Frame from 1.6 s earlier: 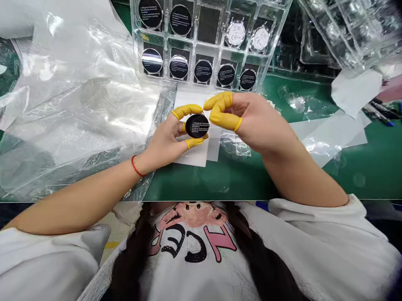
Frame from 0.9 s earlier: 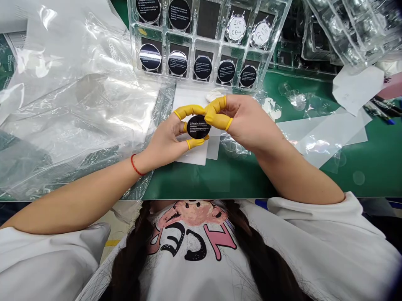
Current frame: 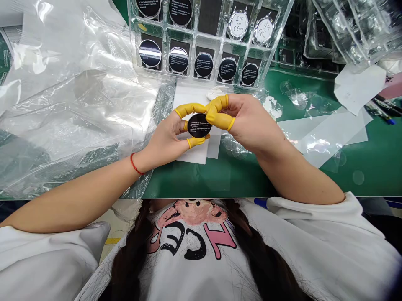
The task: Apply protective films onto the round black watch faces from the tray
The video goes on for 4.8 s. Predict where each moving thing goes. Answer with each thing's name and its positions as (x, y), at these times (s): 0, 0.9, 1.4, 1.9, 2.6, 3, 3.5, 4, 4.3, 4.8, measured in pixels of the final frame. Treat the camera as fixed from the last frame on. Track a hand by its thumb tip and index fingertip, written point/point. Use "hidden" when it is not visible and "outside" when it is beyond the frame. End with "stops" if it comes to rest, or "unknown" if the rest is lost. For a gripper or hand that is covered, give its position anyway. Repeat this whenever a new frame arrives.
small scraper card with yellow edge: hidden hidden hidden hidden (242, 108) (194, 120) (209, 106) (199, 141) (207, 126) (209, 122)
right hand: (202, 118)/(209, 120) (203, 119)/(209, 121) (203, 118)/(209, 120) (202, 119)/(208, 120) (245, 112)/(245, 113) (201, 122)/(202, 123) (211, 110)/(204, 105) (215, 136)/(203, 140) (219, 131)/(210, 124) (211, 124)/(211, 119)

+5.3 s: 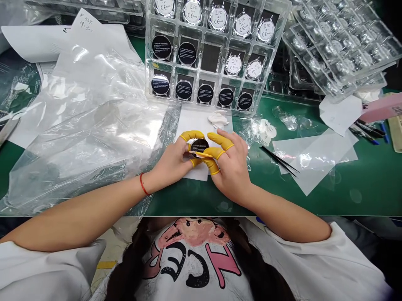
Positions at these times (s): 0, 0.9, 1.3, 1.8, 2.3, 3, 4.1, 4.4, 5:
round black watch face: (200, 147) (200, 151) (199, 144) (199, 145) (199, 132) (212, 60) stops
round black watch face: (234, 64) (234, 64) (234, 64) (234, 64) (234, 64) (233, 65) (198, 147) (200, 148) (197, 146)
small scraper card with yellow edge: (199, 155) (208, 139) (200, 159) (231, 144) (252, 133) stops
small white wiping cloth: (218, 120) (218, 120) (218, 120) (218, 120) (218, 120) (218, 120) (218, 120) (215, 120) (199, 136)
left hand: (205, 159)/(202, 139) (205, 161)/(202, 139) (208, 159)/(203, 136) (208, 158)/(202, 134) (204, 151)/(196, 122) (203, 148)/(202, 129) (208, 159)/(203, 137) (209, 160)/(202, 139) (208, 157)/(198, 135)
right hand: (209, 159)/(204, 156) (215, 142)/(209, 140) (213, 151)/(203, 152) (238, 147)/(236, 134) (198, 129)/(193, 112) (229, 74)/(232, 64) (261, 122)/(264, 121) (219, 122)/(215, 121) (203, 142)/(196, 140)

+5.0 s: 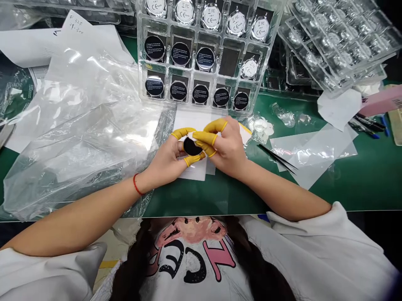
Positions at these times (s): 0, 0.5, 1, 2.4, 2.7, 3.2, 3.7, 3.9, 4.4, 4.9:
small scraper card with yellow edge: (245, 132) (245, 132) (245, 132) (245, 132) (245, 132) (245, 132) (245, 132) (245, 132) (245, 132) (238, 127)
small white wiping cloth: (193, 136) (202, 132) (206, 122) stops
left hand: (204, 157)/(194, 134) (203, 154)/(192, 131) (199, 153)/(188, 129) (206, 164)/(203, 139) (206, 163)/(201, 140) (206, 163)/(200, 140) (207, 163)/(201, 140) (206, 163)/(200, 140) (206, 162)/(199, 140) (203, 157)/(195, 137)
right hand: (199, 142)/(191, 140) (204, 130)/(200, 128) (214, 127)/(208, 123) (202, 142)/(205, 144) (198, 141)/(204, 144) (200, 141)/(204, 143) (201, 142)/(206, 144) (201, 141)/(205, 144) (208, 137)/(209, 135) (241, 131)/(243, 132)

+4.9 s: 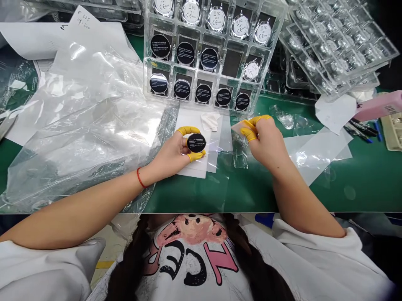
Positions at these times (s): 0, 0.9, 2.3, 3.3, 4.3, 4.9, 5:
round black watch face: (196, 143) (198, 143) (198, 146) (199, 141) (232, 65) stops
round black watch face: (251, 70) (251, 70) (251, 70) (251, 70) (250, 70) (203, 133) (198, 146)
small scraper card with yellow edge: (239, 127) (198, 138) (199, 146) (239, 129) (245, 129) stops
left hand: (204, 155)/(197, 135) (206, 155)/(203, 134) (204, 159)/(202, 137) (204, 157)/(203, 134) (202, 151)/(201, 133) (208, 154)/(208, 129) (208, 160)/(208, 131)
right hand: (242, 131)/(244, 131) (208, 136)/(200, 136) (207, 148)/(199, 146) (245, 128)/(242, 119) (249, 55)/(246, 50) (212, 129)/(208, 126) (211, 144)/(202, 147)

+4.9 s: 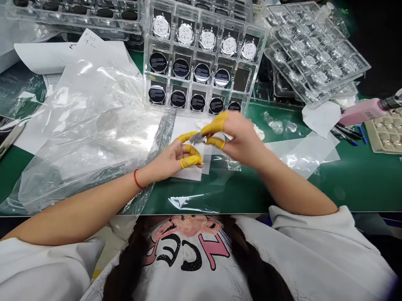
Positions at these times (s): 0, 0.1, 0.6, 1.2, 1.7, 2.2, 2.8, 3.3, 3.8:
round black watch face: (197, 139) (193, 151) (195, 156) (189, 146) (192, 146) (191, 147) (190, 146) (189, 150) (185, 141)
small white wiping cloth: (205, 127) (205, 127) (205, 127) (205, 127) (204, 126) (190, 156) (196, 152) (185, 150) (194, 144)
left hand: (202, 158)/(202, 135) (202, 163)/(202, 137) (203, 169)/(202, 145) (198, 160)/(192, 135) (201, 159)/(193, 137) (201, 162)/(195, 139) (201, 163)/(193, 137) (203, 165)/(198, 144) (200, 154)/(186, 132)
right hand: (205, 135)/(202, 133) (204, 149)/(196, 151) (198, 159)/(196, 158) (257, 112)/(261, 122) (203, 127)/(198, 126) (195, 159)/(189, 160) (200, 157)/(194, 155) (192, 155)/(183, 154) (203, 149)/(194, 149)

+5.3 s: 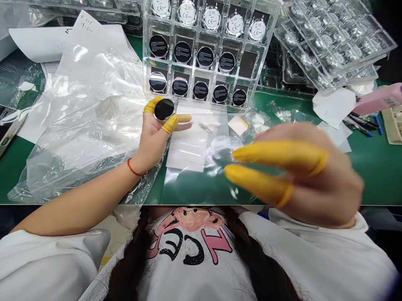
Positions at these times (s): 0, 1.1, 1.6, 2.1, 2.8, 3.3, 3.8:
round black watch face: (164, 110) (177, 117) (164, 108) (215, 244) (141, 220) hidden hidden
clear sheet of printed protective films: hidden hidden hidden (76, 182) (76, 182) (122, 184) (86, 243)
left hand: (182, 116)/(164, 102) (194, 136)/(174, 106) (188, 123)/(162, 96) (219, 276)/(226, 232) (161, 246)/(145, 200) unknown

